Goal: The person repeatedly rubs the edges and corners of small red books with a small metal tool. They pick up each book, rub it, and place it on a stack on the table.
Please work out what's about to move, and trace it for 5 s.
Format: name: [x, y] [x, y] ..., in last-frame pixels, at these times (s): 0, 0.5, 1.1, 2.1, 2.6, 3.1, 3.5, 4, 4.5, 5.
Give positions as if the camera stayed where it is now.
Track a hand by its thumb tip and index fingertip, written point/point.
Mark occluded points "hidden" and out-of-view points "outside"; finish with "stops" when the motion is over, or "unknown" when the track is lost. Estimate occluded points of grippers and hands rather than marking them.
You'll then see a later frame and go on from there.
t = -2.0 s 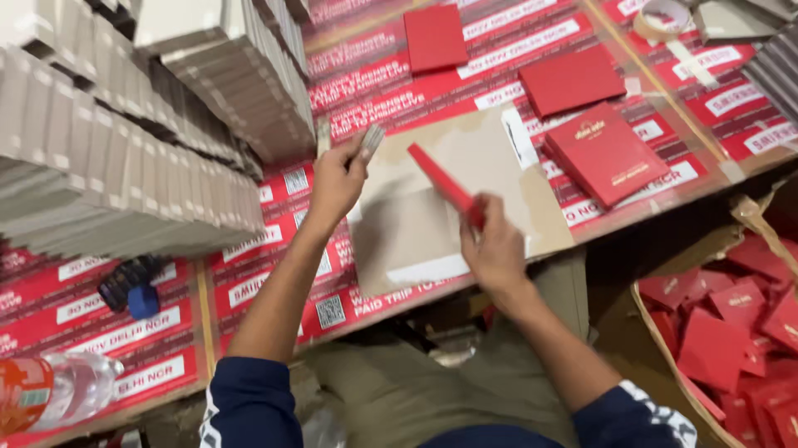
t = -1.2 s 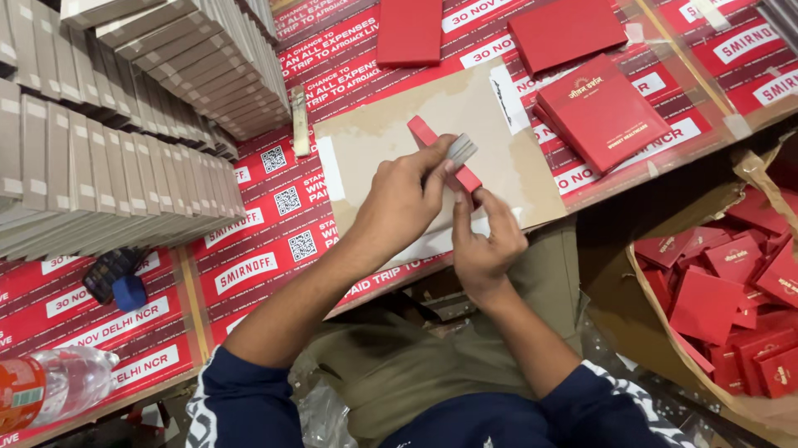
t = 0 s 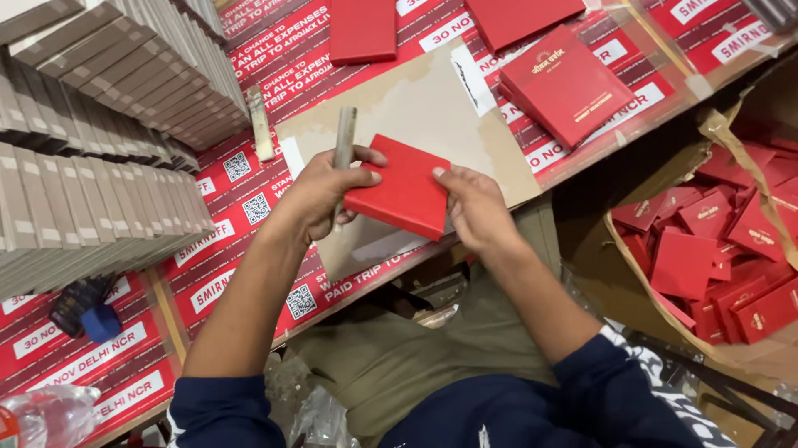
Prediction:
small metal tool: [344, 147] [351, 147] [324, 127] [386, 159] [382, 156] [388, 122] [448, 138] [349, 136] [390, 117] [329, 136]
small red book: [399, 187] [416, 184] [399, 161] hidden hidden hidden hidden hidden hidden hidden
small red book: [569, 86] [569, 86] [569, 86] [569, 86] [538, 90] [421, 169] [400, 178] [416, 165] [421, 179] [409, 171]
left hand: [375, 177]/[379, 169] [364, 150]/[364, 157] [320, 144]/[321, 101] [373, 189]/[385, 149] [369, 189]/[378, 148] [382, 150]/[379, 133] [438, 154]/[441, 128] [354, 147]/[345, 127] [390, 146]/[383, 119] [341, 149]/[334, 138]
right hand: [444, 169]/[434, 162] [433, 198]/[466, 180] [416, 185]/[449, 175] [726, 190]/[733, 191] [538, 101]/[593, 64] [452, 173]/[465, 157] [433, 182]/[435, 176] [431, 170]/[436, 168] [442, 230]/[437, 193] [436, 229]/[440, 189]

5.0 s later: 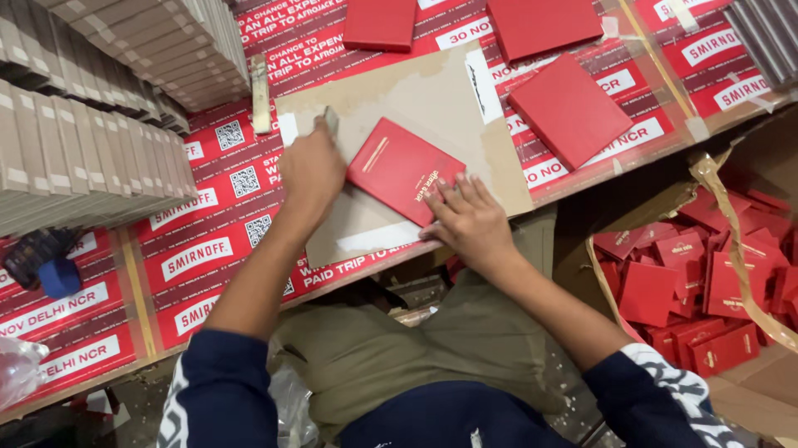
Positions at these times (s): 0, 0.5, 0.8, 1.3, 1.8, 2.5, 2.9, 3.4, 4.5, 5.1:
small metal tool: [329, 123] [380, 116] [417, 142] [337, 140] [326, 139] [399, 131] [356, 106] [384, 128] [377, 157] [362, 199]
small red book: [405, 172] [368, 167] [365, 162] [380, 159] [422, 111] [426, 119] [435, 149] [425, 156] [396, 128] [389, 169]
left hand: [339, 139]/[333, 126] [376, 137]/[374, 120] [403, 153]/[413, 141] [340, 168]/[330, 158] [332, 159]/[332, 148] [373, 140]/[398, 121] [346, 118]/[348, 107] [372, 144]/[383, 122] [375, 179]/[369, 156] [354, 199]/[361, 186]
right hand: [422, 233]/[433, 194] [397, 205]/[393, 173] [397, 201]/[397, 176] [395, 175]/[425, 144] [467, 137]/[458, 120] [420, 105]/[409, 87] [432, 133]/[473, 123] [446, 134]/[463, 155] [417, 134]/[414, 137] [450, 174]/[444, 173]

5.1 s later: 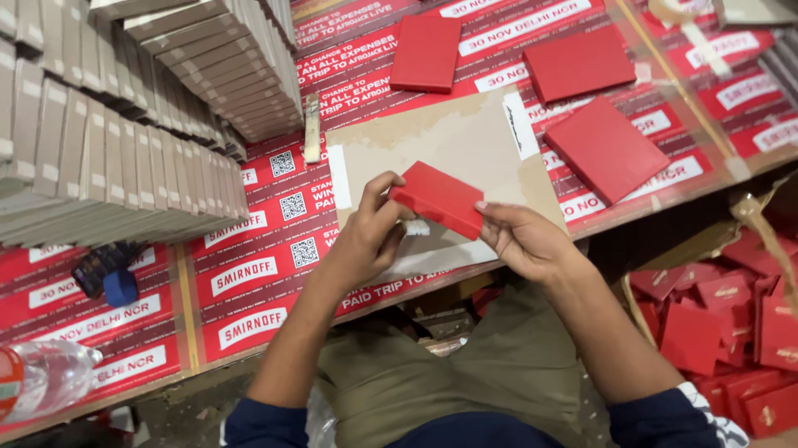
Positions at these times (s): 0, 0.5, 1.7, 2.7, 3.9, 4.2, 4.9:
small metal tool: [409, 228] [389, 223] [409, 177] [439, 167] [345, 176] [368, 192] [313, 184]
small red book: [438, 200] [459, 233] [449, 203] [420, 208] [401, 220] [392, 226] [405, 231]
left hand: [401, 227]/[409, 215] [404, 232]/[403, 220] [402, 190]/[414, 174] [430, 182]/[437, 158] [344, 200]/[336, 167] [370, 240]/[368, 183] [312, 192]/[312, 167]
right hand: [490, 207]/[484, 206] [485, 293]/[459, 199] [447, 243]/[449, 170] [460, 228]/[458, 186] [421, 234]/[424, 218] [413, 249]/[414, 239] [444, 215]/[443, 205]

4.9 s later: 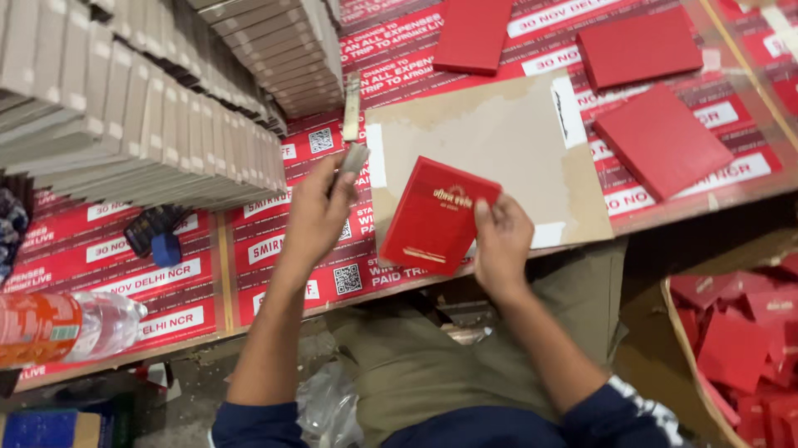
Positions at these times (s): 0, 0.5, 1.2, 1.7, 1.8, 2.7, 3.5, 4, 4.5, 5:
small metal tool: [352, 163] [453, 176] [366, 137] [498, 227] [443, 192] [429, 139] [411, 118] [444, 138] [490, 233] [448, 181]
small red book: [439, 217] [457, 200] [433, 189] [432, 183] [448, 183] [458, 187] [441, 176] [444, 164] [758, 212] hidden
left hand: [351, 170]/[352, 145] [449, 184]/[455, 165] [357, 146]/[362, 124] [466, 273]/[495, 222] [429, 227]/[446, 176] [403, 188]/[420, 138] [400, 166]/[407, 110] [444, 191]/[459, 136] [464, 261]/[493, 223] [429, 210]/[446, 172]
right hand: [480, 203]/[480, 193] [482, 183]/[460, 184] [455, 218]/[464, 194] [449, 222]/[460, 194] [463, 210]/[480, 183] [458, 200]/[479, 195] [461, 207]/[470, 187] [461, 197]/[475, 177] [677, 229]/[675, 196] [628, 172]/[701, 108]

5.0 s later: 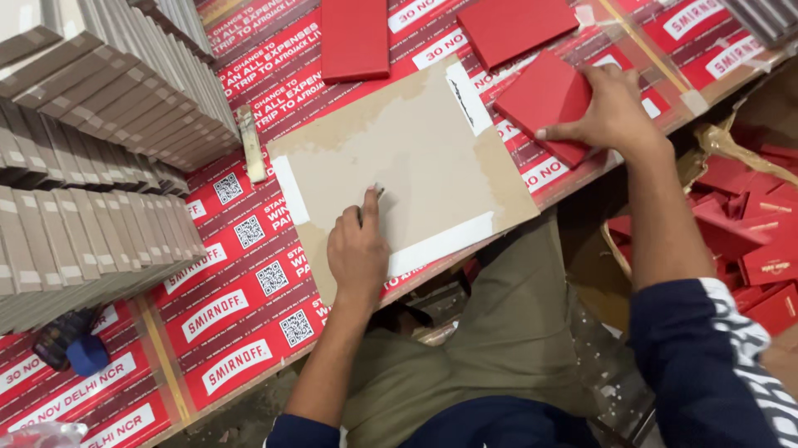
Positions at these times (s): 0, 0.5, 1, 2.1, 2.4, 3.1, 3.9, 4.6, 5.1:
small metal tool: [374, 195] [356, 210] [369, 170] [372, 150] [394, 273] [404, 128] [364, 152] [374, 143] [368, 235]
small red book: [552, 106] [550, 93] [415, 166] [407, 184] [405, 184] [388, 188] [409, 166] [395, 208] [397, 203]
left hand: [365, 228]/[369, 188] [356, 229]/[351, 199] [355, 194]/[360, 167] [358, 165]/[370, 148] [373, 270]/[388, 250] [412, 158]/[402, 146] [347, 169]/[352, 151] [355, 153]/[369, 142] [354, 237]/[363, 218]
right hand: [542, 140]/[590, 63] [554, 101]/[592, 78] [440, 173]/[440, 166] [423, 166]/[432, 168] [422, 167]/[427, 168] [412, 192]/[412, 180] [417, 245]/[417, 197] [444, 265]/[416, 228] [444, 263]/[421, 228]

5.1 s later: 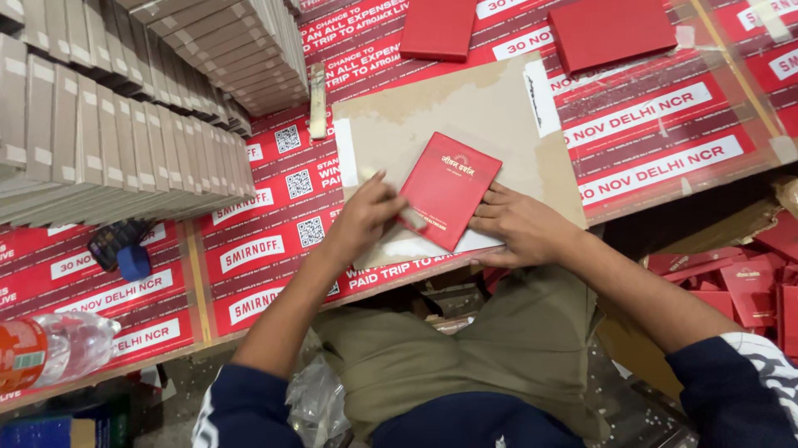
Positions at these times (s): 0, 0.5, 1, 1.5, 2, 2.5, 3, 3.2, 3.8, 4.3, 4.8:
small metal tool: [409, 217] [436, 123] [487, 141] [502, 191] [442, 231] [459, 172] [392, 111] [449, 103] [463, 256] [463, 255] [348, 279]
small red book: [448, 190] [450, 194] [446, 191] [444, 190] [445, 189] [443, 189] [452, 161] [448, 179] [451, 185] [453, 184] [304, 251]
left hand: [394, 216]/[408, 199] [432, 149]/[430, 143] [475, 173]/[475, 166] [474, 196]/[480, 185] [430, 235]/[438, 221] [473, 185]/[486, 172] [371, 139]/[384, 119] [434, 109]/[453, 99] [440, 265]/[459, 239] [449, 257]/[460, 245] [337, 300]/[337, 279]
right hand: [477, 260]/[462, 221] [474, 265]/[460, 223] [476, 266]/[465, 224] [477, 265]/[464, 224] [474, 265]/[458, 220] [478, 268]/[463, 221] [503, 178]/[485, 171] [518, 141]/[470, 166] [508, 145]/[472, 169] [521, 140]/[480, 168] [329, 237]/[336, 226]

